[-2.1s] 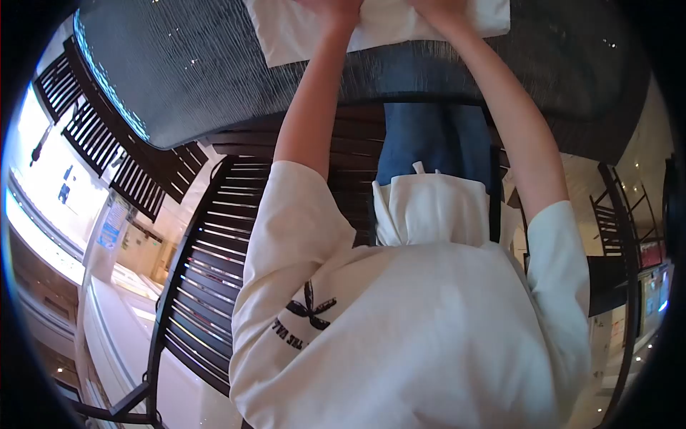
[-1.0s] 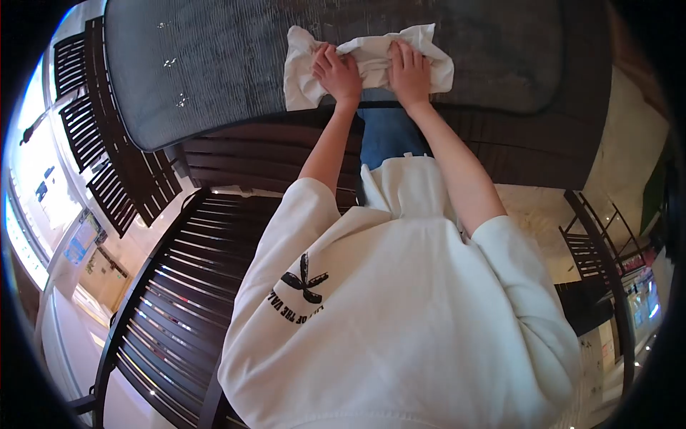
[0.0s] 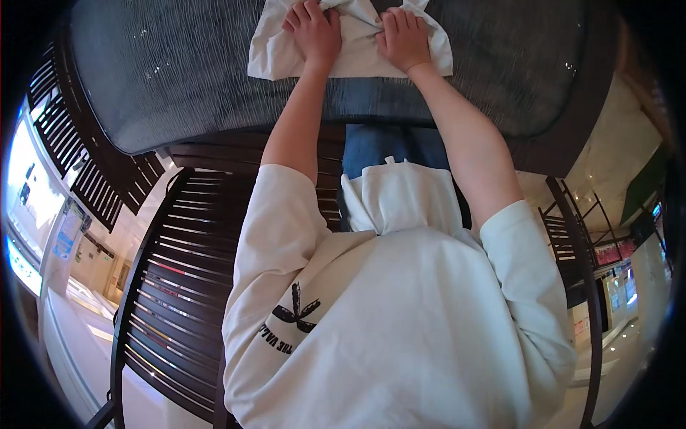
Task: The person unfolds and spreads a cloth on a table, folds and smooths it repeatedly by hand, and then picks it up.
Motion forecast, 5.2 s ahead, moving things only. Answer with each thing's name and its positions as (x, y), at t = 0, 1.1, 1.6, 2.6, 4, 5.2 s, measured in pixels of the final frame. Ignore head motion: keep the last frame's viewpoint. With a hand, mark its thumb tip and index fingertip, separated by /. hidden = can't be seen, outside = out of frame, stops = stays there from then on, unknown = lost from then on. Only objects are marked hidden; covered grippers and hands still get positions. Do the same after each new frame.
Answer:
white cloth: (355, 38) (369, 85) (348, 15) (378, 101) outside (353, 28)
left hand: (332, 10)/(315, 4) (351, 64)/(337, 56) outside (359, 100)/(353, 92) outside outside
right hand: (378, 33)/(380, 18) (390, 78)/(395, 67) (371, 2)/outside (406, 89)/(407, 74) outside (362, 14)/outside

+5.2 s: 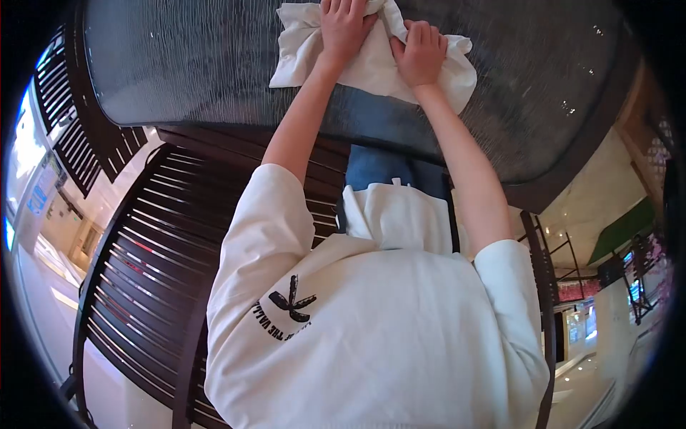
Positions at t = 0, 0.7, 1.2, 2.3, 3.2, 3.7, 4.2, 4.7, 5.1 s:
white cloth: (376, 51) (377, 92) (379, 77) (383, 105) (388, 26) (389, 59) (386, 120) (390, 23) (391, 23)
left hand: (372, 16)/(363, 3) (374, 68)/(365, 62) (374, 50)/(362, 42) (387, 79)/(376, 73) (392, 4)/outside (386, 40)/(377, 30) (387, 106)/(378, 99) (394, 2)/outside outside
right hand: (389, 39)/(401, 26) (394, 77)/(404, 68) (396, 57)/(408, 47) (398, 96)/(408, 86) (404, 12)/(423, 4) (405, 50)/(419, 40) (400, 112)/(410, 101) (401, 11)/outside (403, 10)/outside

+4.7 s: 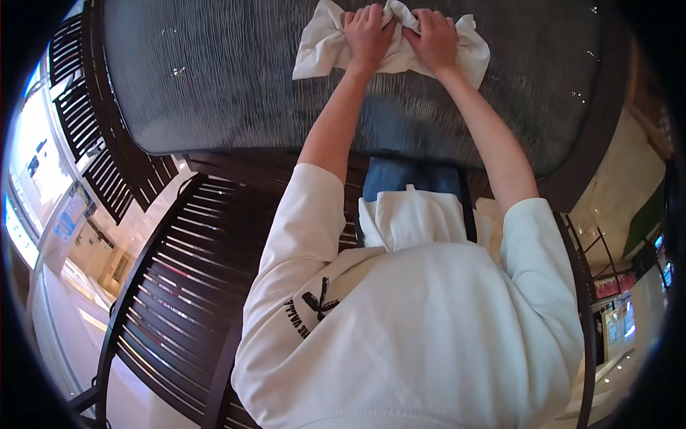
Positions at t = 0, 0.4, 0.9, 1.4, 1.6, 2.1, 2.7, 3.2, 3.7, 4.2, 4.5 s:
white cloth: (396, 41) (396, 40) (403, 94) (402, 110) (396, 52) (393, 44) (409, 94) (418, 139) (409, 116) (411, 72) (411, 70)
left hand: (396, 21)/(383, 17) (390, 19)/(381, 14) (400, 80)/(390, 77) (399, 95)/(393, 88) (389, 41)/(383, 33) (388, 29)/(383, 20) (400, 81)/(393, 80) (418, 131)/(411, 126) (417, 98)/(408, 90) (417, 56)/(405, 47) (418, 55)/(406, 47)
right hand: (403, 28)/(412, 16) (405, 27)/(415, 14) (412, 85)/(422, 75) (409, 97)/(408, 84) (401, 45)/(400, 32) (400, 38)/(403, 21) (412, 74)/(413, 62) (431, 131)/(436, 123) (427, 98)/(434, 94) (426, 58)/(435, 52) (423, 60)/(435, 50)

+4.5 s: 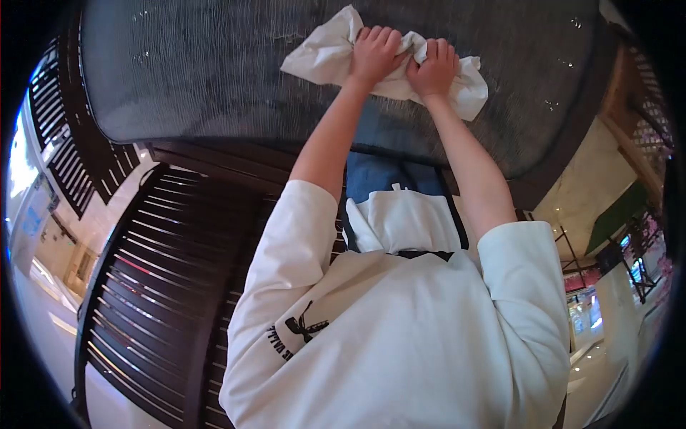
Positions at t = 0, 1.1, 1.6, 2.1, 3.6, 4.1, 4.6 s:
white cloth: (397, 66) (378, 90) (386, 70) (386, 108) (387, 55) (380, 88) (391, 118)
left hand: (406, 52)/(396, 43) (378, 64)/(369, 58) (387, 50)/(377, 47) (386, 99)/(375, 95) (372, 31)/(352, 16) (369, 54)/(352, 48) (371, 98)/(365, 94)
right hand: (410, 57)/(424, 49) (389, 59)/(397, 46) (399, 52)/(406, 39) (398, 96)/(407, 87) (404, 41)/(410, 21) (399, 61)/(409, 46) (395, 97)/(404, 84)

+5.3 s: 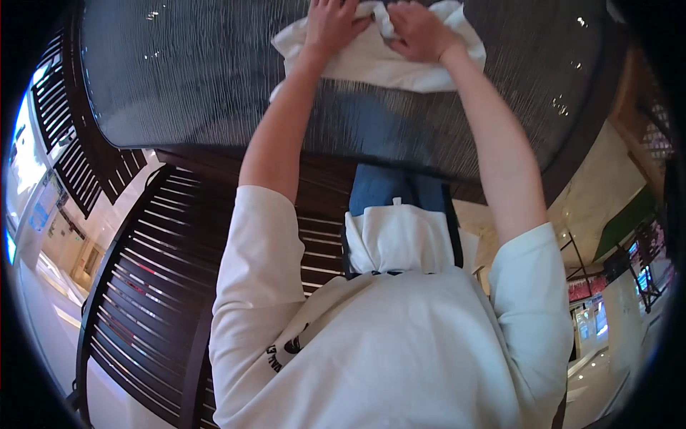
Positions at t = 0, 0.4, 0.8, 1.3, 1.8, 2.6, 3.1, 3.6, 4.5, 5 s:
white cloth: (376, 48) (373, 47) (379, 34) (390, 117) (385, 84) (379, 17) (391, 62) (400, 92) (388, 14) (384, 28)
left hand: (366, 18)/(355, 2) (369, 13)/outside (369, 14)/outside (380, 104)/(373, 76) (368, 88)/(350, 56) (358, 1)/outside (386, 64)/(358, 27) (393, 98)/(373, 64) (369, 12)/outside (366, 12)/outside
right hand: (391, 41)/(385, 17) (391, 35)/(389, 12) (402, 12)/outside (418, 112)/(436, 89) (416, 80)/(435, 54) outside (424, 58)/(441, 33) unknown

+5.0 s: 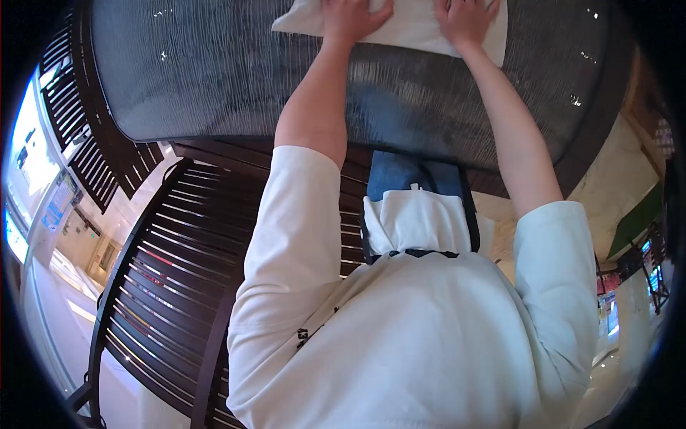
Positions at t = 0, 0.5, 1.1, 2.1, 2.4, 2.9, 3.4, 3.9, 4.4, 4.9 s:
white cloth: (405, 19) (413, 79) (426, 74) (414, 77) (418, 91) (429, 64) (423, 36) (420, 38) (420, 98) (420, 110)
left hand: (387, 4)/outside (402, 50)/(386, 16) (419, 67)/(379, 32) (427, 51)/(381, 10) (419, 103)/(397, 53) (411, 61)/(393, 32) (405, 36)/(387, 8) (405, 36)/(389, 11) (406, 110)/(403, 91) (404, 111)/(395, 87)
right hand: outside (447, 35)/(464, 4) (451, 64)/(468, 32) (448, 55)/(454, 17) (439, 99)/(462, 72) (443, 58)/(469, 31) (422, 26)/outside (429, 28)/outside (435, 93)/(460, 71) (435, 106)/(458, 85)

